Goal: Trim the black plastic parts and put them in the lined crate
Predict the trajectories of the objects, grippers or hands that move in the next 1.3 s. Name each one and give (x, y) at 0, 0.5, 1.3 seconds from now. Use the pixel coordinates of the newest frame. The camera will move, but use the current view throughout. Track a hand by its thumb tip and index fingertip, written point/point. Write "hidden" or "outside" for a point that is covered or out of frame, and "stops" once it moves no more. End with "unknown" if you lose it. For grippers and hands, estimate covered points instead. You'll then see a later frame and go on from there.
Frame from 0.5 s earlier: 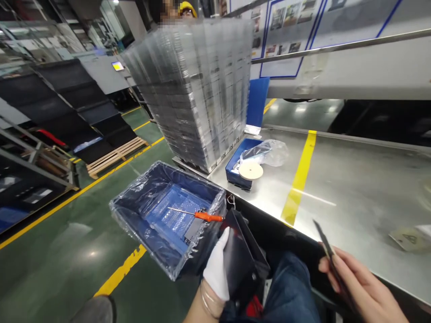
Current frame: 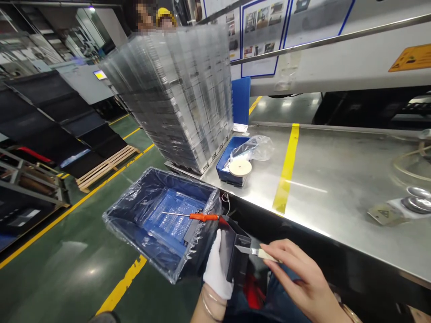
black plastic box-shaped part: (236, 254) (222, 247) (244, 305)
trimming knife: (261, 255) (277, 288) (301, 283)
left hand: (223, 229)/(234, 234) (206, 223)/(211, 218) (220, 263)/(237, 254)
right hand: (270, 260)/(259, 250) (280, 280)/(275, 290) (286, 287)/(284, 288)

